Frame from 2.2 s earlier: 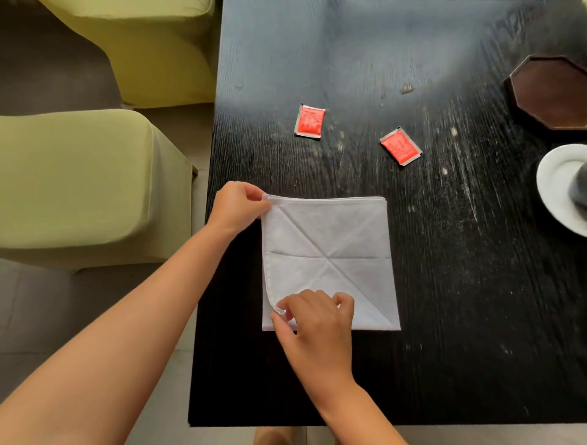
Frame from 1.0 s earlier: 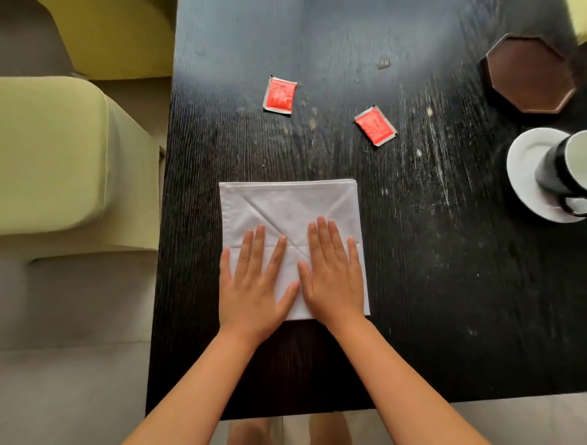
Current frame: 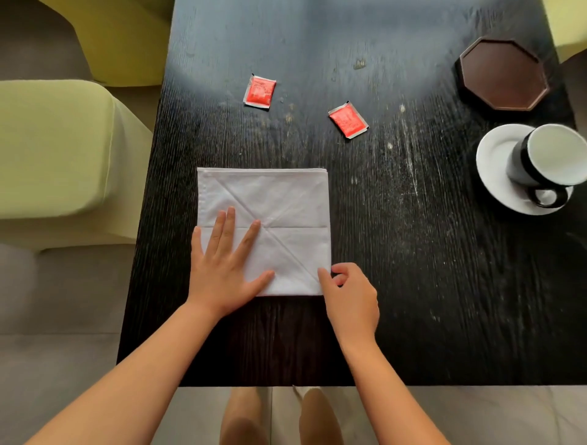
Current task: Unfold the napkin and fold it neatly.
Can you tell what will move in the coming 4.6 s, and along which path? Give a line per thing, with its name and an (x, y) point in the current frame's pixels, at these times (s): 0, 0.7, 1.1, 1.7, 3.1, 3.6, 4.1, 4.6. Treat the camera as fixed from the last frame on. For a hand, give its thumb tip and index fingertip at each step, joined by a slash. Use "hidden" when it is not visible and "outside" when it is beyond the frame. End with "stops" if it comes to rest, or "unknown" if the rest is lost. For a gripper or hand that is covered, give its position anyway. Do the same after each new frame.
white cloth napkin: (264, 229) (313, 262) (326, 272) (326, 277) (326, 255) (320, 254) (325, 256) (319, 254)
left hand: (271, 271)/(253, 222) (304, 255)/(294, 215) (294, 359)/(284, 318) (267, 349)/(273, 339) (321, 257)/(310, 219) (321, 254)/(317, 221) (282, 259)/(270, 225) (353, 273)/(331, 233)
right hand: (322, 267)/(330, 266) (388, 308)/(391, 322) (395, 346)/(392, 313) (403, 333)/(405, 330) (385, 219)/(382, 212) (328, 253)/(329, 218) (368, 247)/(380, 213) (384, 246)/(389, 238)

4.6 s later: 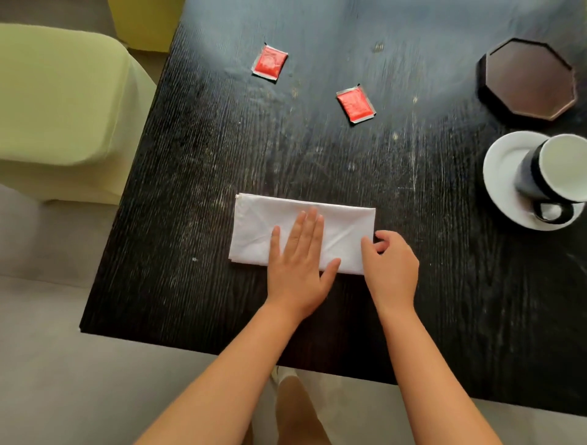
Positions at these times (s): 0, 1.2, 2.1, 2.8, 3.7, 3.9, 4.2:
white cloth napkin: (303, 234) (268, 225) (264, 233) (265, 230) (260, 183) (312, 143) outside
left hand: (333, 256)/(317, 213) (235, 225)/(256, 214) (252, 235)/(248, 202) (237, 226)/(221, 199) (220, 189)/(247, 193) (238, 144)/(264, 144) (428, 7)/outside
right hand: (370, 235)/(377, 229) (304, 228)/(304, 192) (272, 238)/(283, 203) (300, 240)/(313, 227) (307, 192)/(291, 165) (394, 141)/(384, 101) unknown

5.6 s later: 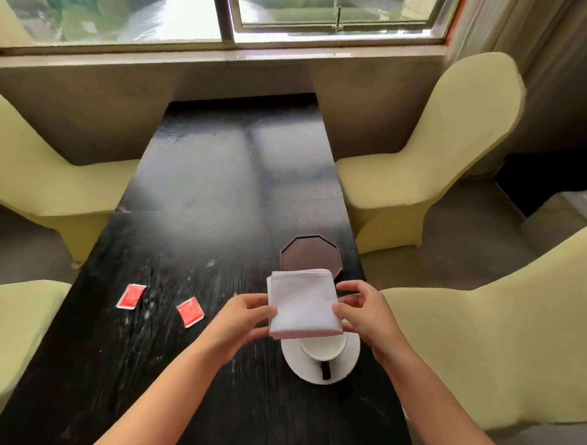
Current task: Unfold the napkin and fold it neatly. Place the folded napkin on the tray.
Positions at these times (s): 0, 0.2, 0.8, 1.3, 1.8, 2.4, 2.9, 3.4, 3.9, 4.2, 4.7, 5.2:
white cloth napkin: (304, 303) (312, 275) (312, 246) stops
red sachet: (131, 296) (131, 296) (131, 296) (131, 296) (131, 296) (131, 296) (131, 296) (135, 294) (138, 291) (154, 285) (154, 294) (137, 318)
red sachet: (190, 312) (190, 312) (190, 312) (190, 312) (190, 312) (190, 312) (190, 312) (190, 312) (191, 306) (202, 305) (202, 306) (184, 310)
left hand: (278, 312)/(288, 303) (289, 283)/(289, 263) (298, 253)/(296, 238) (299, 256)/(295, 235) (304, 258)/(301, 236) (304, 252)/(301, 234) (264, 246)/(252, 245) (142, 275)/(130, 275) (117, 308)/(119, 282) (148, 295)/(144, 280) (131, 301)/(136, 292) (116, 313)/(119, 312)
right hand: (333, 307)/(333, 286) (339, 278)/(339, 265) (332, 248)/(324, 239) (331, 246)/(324, 238) (320, 253)/(318, 234) (316, 249)/(316, 233) (279, 240)/(286, 235) (175, 266)/(185, 254) (174, 304)/(186, 292) (182, 310)/(195, 296) (186, 314)/(193, 304) (171, 301)/(172, 306)

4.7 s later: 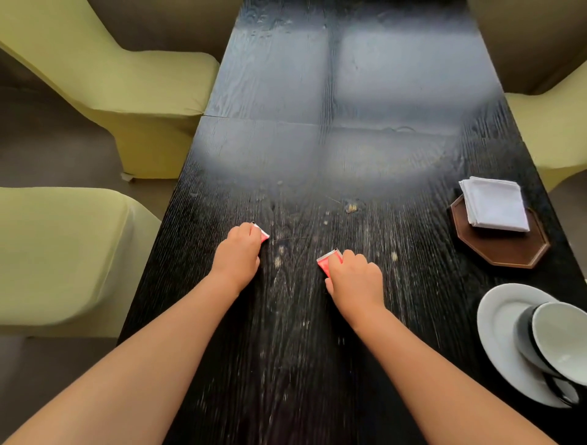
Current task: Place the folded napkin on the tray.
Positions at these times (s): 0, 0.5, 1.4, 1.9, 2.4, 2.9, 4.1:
red sachet: (259, 235) (252, 267) (384, 292) outside outside outside (468, 248)
red sachet: (330, 263) (325, 269) (448, 327) outside outside outside (478, 248)
left hand: (251, 246)/(254, 232) (248, 262)/(255, 264) unknown
right hand: (328, 275)/(335, 262) (331, 260)/(331, 267) unknown

